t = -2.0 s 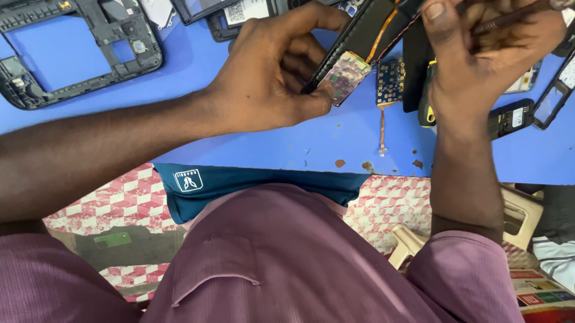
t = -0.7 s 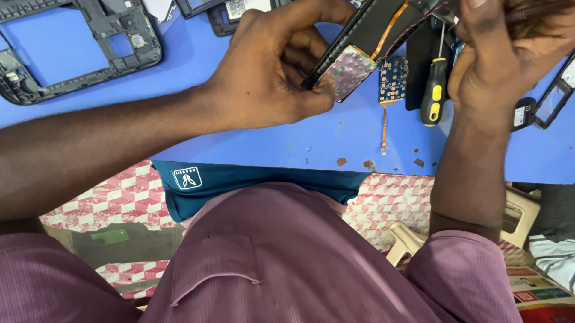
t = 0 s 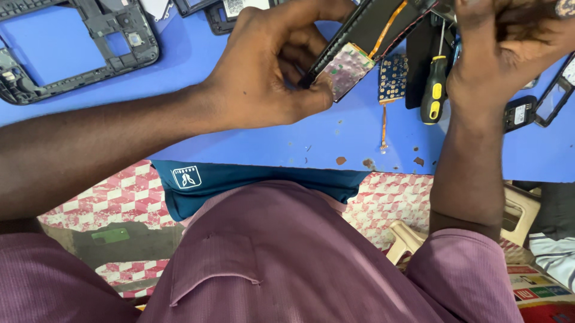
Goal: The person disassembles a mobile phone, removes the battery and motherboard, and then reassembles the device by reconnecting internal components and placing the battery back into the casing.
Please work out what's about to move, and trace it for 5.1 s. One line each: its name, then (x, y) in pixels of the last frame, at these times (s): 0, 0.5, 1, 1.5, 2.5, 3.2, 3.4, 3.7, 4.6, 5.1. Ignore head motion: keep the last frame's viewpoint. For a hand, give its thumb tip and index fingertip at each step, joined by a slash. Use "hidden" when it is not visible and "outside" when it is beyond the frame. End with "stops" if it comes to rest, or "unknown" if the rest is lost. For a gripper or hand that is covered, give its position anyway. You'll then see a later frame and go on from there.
thin brown precision screwdriver: (539, 11) (537, 13) (535, 15) (533, 18) (531, 7) (527, 5) (529, 9) (541, 19) (538, 13) (536, 10)
left hand: (323, 85)/(351, 8) (320, 88)/(351, 9) (317, 84)/(351, 9) (318, 83)/(350, 6) (315, 88)/(358, 19) (319, 86)/(357, 15) (321, 85)/(357, 17) (322, 86)/(359, 19) (322, 86)/(360, 20) (326, 85)/(366, 20)
right hand: (468, 8)/(524, 1) outside (464, 0)/(473, 10) outside (471, 2)/outside outside/(491, 14) outside/(491, 18) outside/(495, 25) (499, 1)/(508, 36) outside/(494, 27)

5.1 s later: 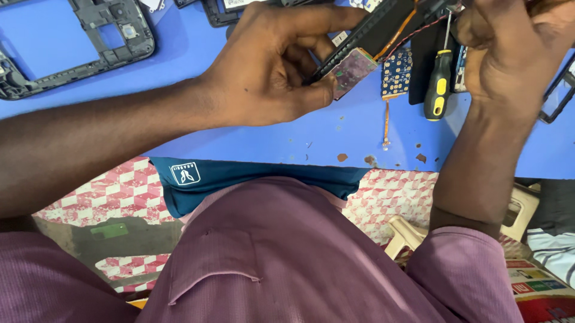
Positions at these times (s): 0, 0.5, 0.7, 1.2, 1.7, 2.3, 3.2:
thin brown precision screwdriver: (544, 4) (531, 6) (532, 7) (530, 8) (529, 8) hidden hidden
left hand: (328, 80)/(370, 13) (322, 86)/(370, 21) (320, 87)/(367, 22) (323, 80)/(362, 4) (326, 79)/(371, 6) (328, 90)/(359, 21) (335, 90)/(357, 20)
right hand: outside/(499, 22) outside/(492, 13) outside/(492, 14) outside/(514, 27) (488, 1)/(505, 16) outside outside

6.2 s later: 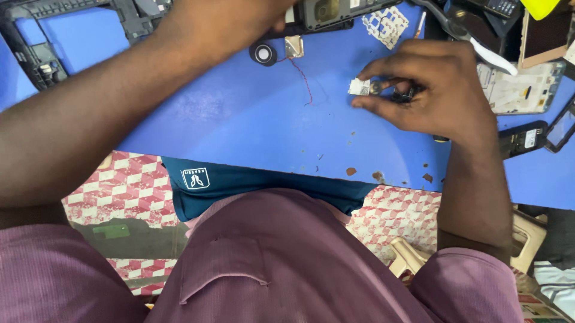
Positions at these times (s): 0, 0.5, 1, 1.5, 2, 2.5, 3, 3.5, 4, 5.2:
black phone casing with circuit board: hidden hidden hidden outside outside (339, 0) (347, 0) (345, 3) (344, 5) (378, 39)
thin brown precision screwdriver: (388, 86) (376, 79) (299, 119) (323, 125) (356, 87) (349, 110) (396, 62) (383, 69) (416, 79) (525, 52)
round speaker with red wires: (263, 54) (263, 54) (263, 54) (272, 64) (281, 73) (284, 73) (346, 88) (360, 92) (388, 91) (445, 20)
right hand: (355, 104)/(366, 76) (369, 66)/(359, 48) (308, 101)/(260, 87) (318, 111)/(301, 99) (336, 93)/(330, 78) (356, 100)/(325, 94) (371, 70)/(374, 59) (348, 109)/(376, 64) (383, 92)/(398, 79) (461, 24)/(484, 3)

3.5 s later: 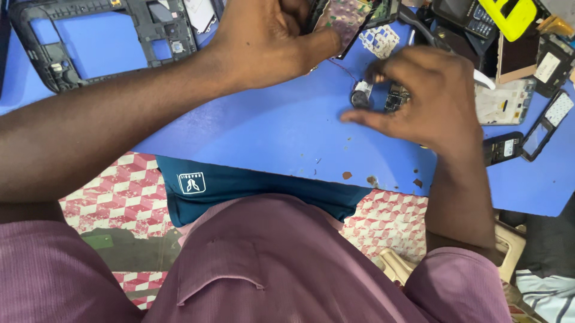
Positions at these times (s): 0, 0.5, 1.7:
black phone casing with circuit board: (347, 16) (346, 18) (377, 50)
thin brown precision screwdriver: (381, 78) (410, 88) (509, 65)
round speaker with red wires: (359, 99) (384, 99) (437, 35)
left hand: (330, 40)/(311, 39) (332, 36)/(314, 40) (343, 72)/(373, 17)
right hand: (348, 115)/(374, 73) (379, 100)/(394, 89) (451, 39)/(472, 21)

